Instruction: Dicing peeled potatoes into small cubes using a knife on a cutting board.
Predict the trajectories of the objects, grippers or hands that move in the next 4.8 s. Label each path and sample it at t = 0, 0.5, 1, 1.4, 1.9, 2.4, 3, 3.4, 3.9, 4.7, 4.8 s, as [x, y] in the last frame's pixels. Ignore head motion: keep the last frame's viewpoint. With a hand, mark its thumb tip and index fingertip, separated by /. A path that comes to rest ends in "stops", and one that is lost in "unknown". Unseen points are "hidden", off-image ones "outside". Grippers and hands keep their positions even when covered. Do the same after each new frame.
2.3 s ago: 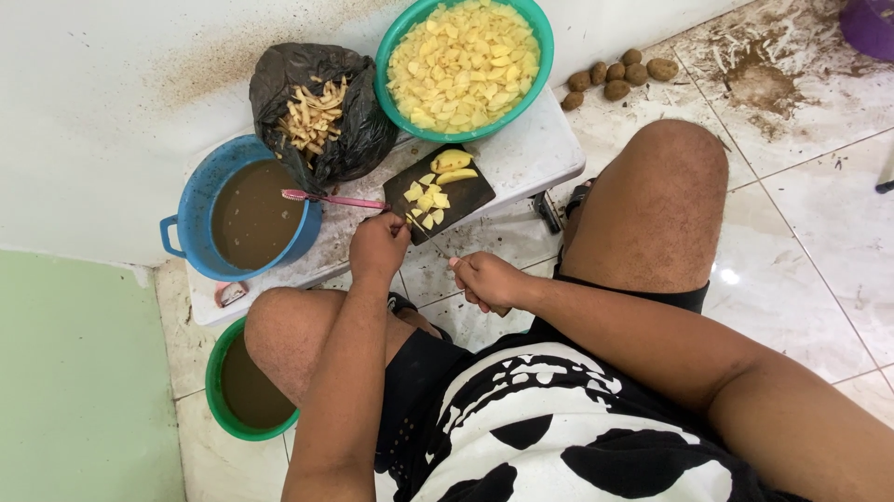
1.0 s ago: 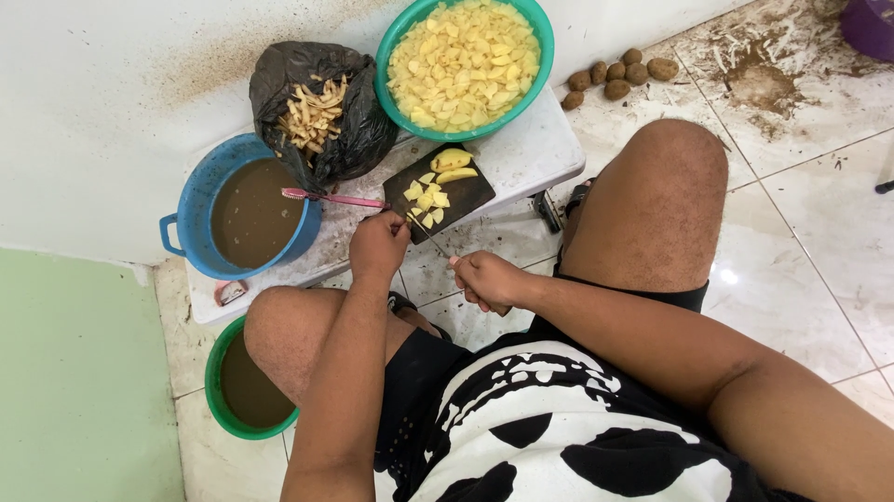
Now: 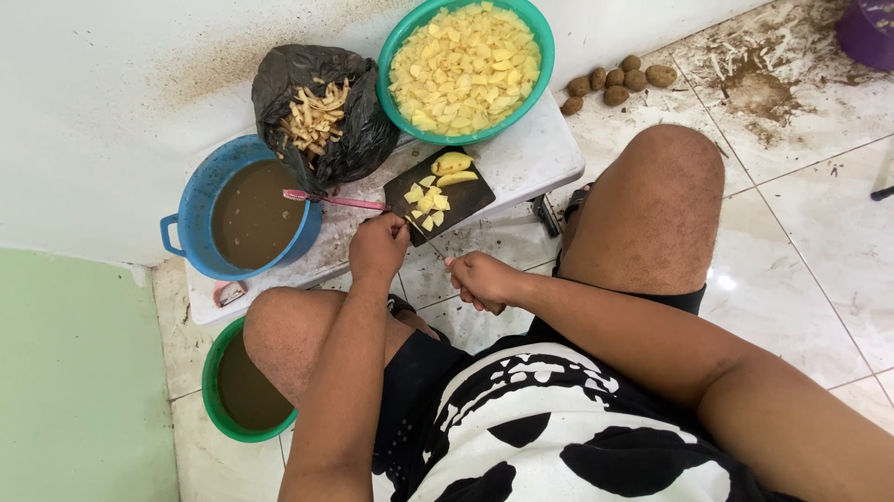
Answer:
kitchen knife with dark handle: [441, 255] [465, 208] [485, 194] [496, 174] [487, 170] [437, 241] [452, 241] [453, 241] [445, 229] [433, 246] [433, 244]
long peeled potato wedge: [457, 177] [457, 177] [457, 177] [451, 178] [444, 178] [377, 224] [401, 229] [392, 229] stops
left hand: [402, 232]/[403, 230] [405, 215]/[407, 215] [432, 210]/[423, 189] [456, 195]/[448, 186] [439, 185]/[434, 184] [378, 230]/[374, 221] [396, 238]/[398, 218] [393, 235]/[390, 223] [396, 239]/[390, 228] [391, 221]/[390, 197] [403, 228]/[408, 202]
right hand: [455, 262]/[459, 290] [470, 215]/[491, 231] [499, 207]/[519, 211] [516, 187]/[531, 198] [504, 184]/[525, 201] [464, 259]/[465, 278] [468, 263]/[471, 248] [473, 259]/[472, 248] [465, 254]/[461, 255] [448, 256]/[442, 283] [449, 250]/[440, 277]

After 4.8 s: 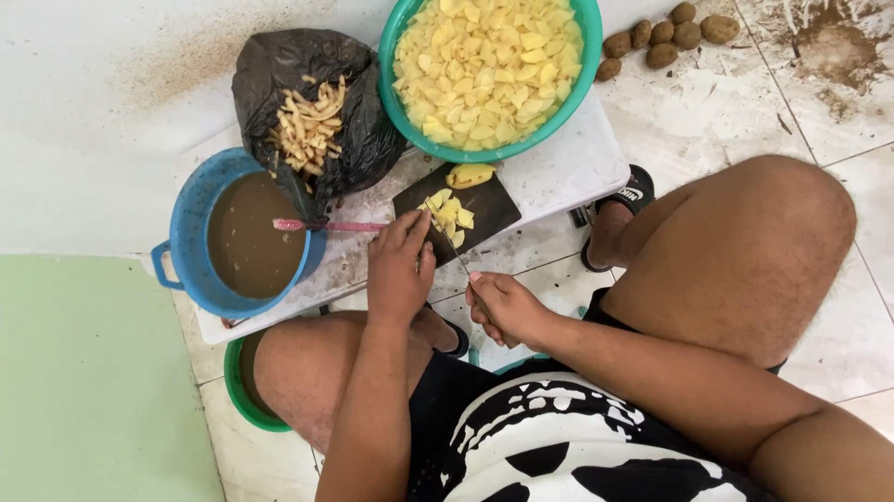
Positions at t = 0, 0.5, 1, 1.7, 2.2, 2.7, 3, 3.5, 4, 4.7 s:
left hand: [426, 243]/[431, 214] [437, 234]/[440, 223] [426, 244]/[416, 218] [411, 236]/[412, 226] stops
right hand: [481, 273]/[472, 304] [482, 258]/[472, 289] [484, 254]/[477, 285] [470, 286]/[481, 316] [473, 291]/[481, 322] [472, 287]/[472, 314] [481, 296]/[478, 323] [475, 293]/[474, 321] stops

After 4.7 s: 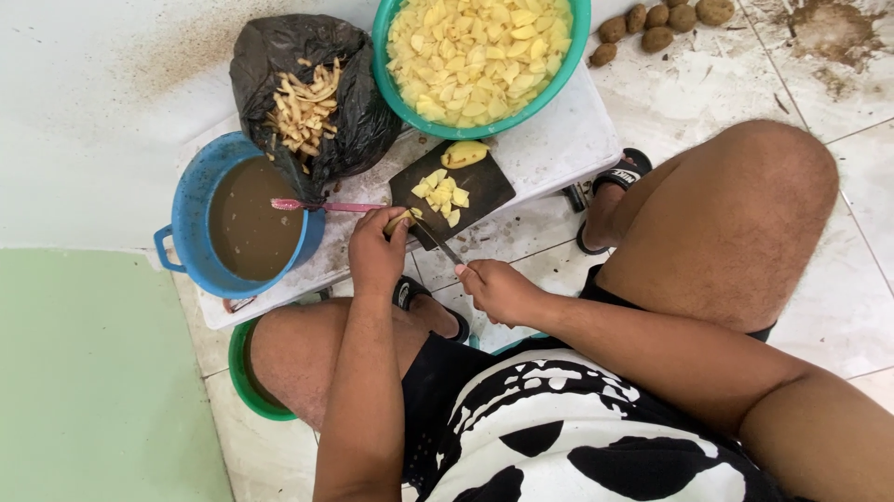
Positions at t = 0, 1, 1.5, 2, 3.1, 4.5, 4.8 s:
kitchen knife with dark handle: [451, 255] [450, 255] [450, 249] [448, 255] [468, 235] [449, 258] [446, 256]
left hand: [404, 220]/[403, 212] [404, 222]/[401, 215] [404, 219]/[400, 213] [404, 220]/[401, 214] [431, 229]/[428, 205] [400, 225]/[396, 216] [400, 225]/[396, 217]
right hand: [470, 269]/[470, 297] [464, 269]/[470, 298] [466, 262]/[470, 290] [466, 268]/[470, 297] [474, 252]/[485, 266] [467, 273]/[472, 301] [465, 270]/[465, 296]

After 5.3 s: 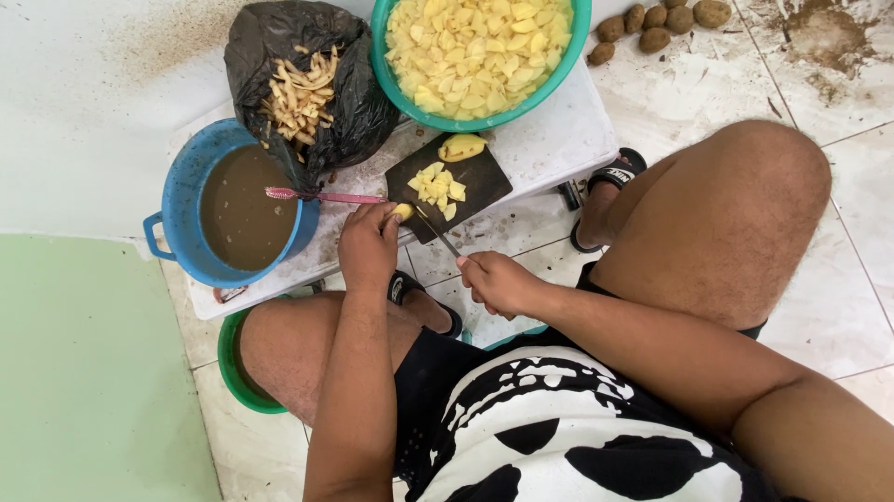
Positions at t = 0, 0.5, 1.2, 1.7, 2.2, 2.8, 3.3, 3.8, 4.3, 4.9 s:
kitchen knife with dark handle: [451, 247] [445, 251] [445, 244] [463, 226] [471, 239] [444, 251] [444, 253] [436, 248] [456, 246] [462, 244]
left hand: [399, 217]/[394, 208] [399, 218]/[394, 208] [398, 218]/[394, 209] [429, 219]/[416, 188] [440, 214]/[425, 179] [395, 217]/[391, 209] [395, 218]/[391, 211] [394, 218]/[391, 212] [397, 214]/[391, 203] [411, 204]/[407, 188]
right hand: [471, 265]/[469, 288] [464, 265]/[465, 291] [463, 256]/[463, 282] [471, 237]/[479, 251] [485, 261]/[500, 261] [463, 267]/[466, 294] [461, 266]/[465, 294] [451, 259]/[453, 283] [472, 262]/[474, 285] [475, 262]/[485, 279]

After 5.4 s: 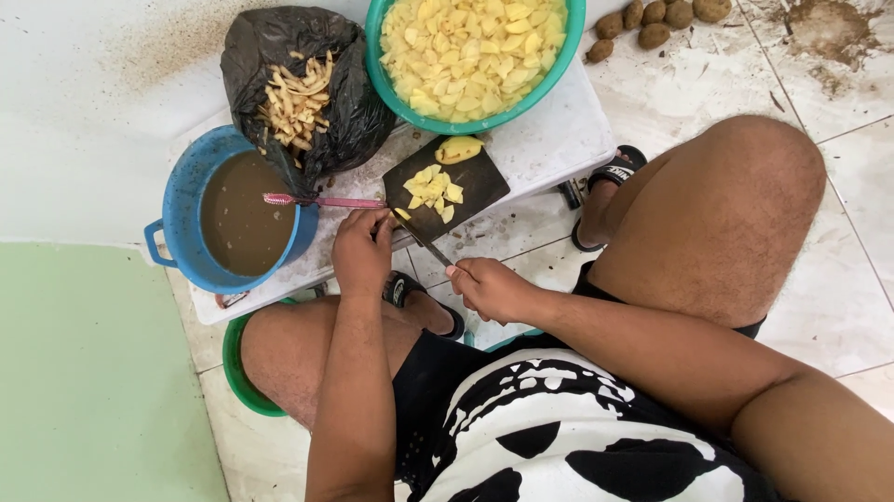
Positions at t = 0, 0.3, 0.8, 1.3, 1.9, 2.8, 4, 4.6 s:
kitchen knife with dark handle: [439, 255] [439, 255] [435, 252] [454, 249] [463, 249] [435, 257] [434, 257] [447, 253]
left hand: [391, 224]/[389, 214] [390, 222]/[387, 216] [391, 221]/[388, 216] [390, 220]/[386, 213] [411, 210]/[406, 193] [391, 224]/[388, 217] stops
right hand: [458, 268]/[461, 297] [458, 269]/[460, 296] [447, 261]/[450, 288] [473, 266]/[473, 291] [477, 268]/[489, 283] [454, 272]/[453, 296] [454, 271]/[452, 296] [465, 266]/[462, 290]

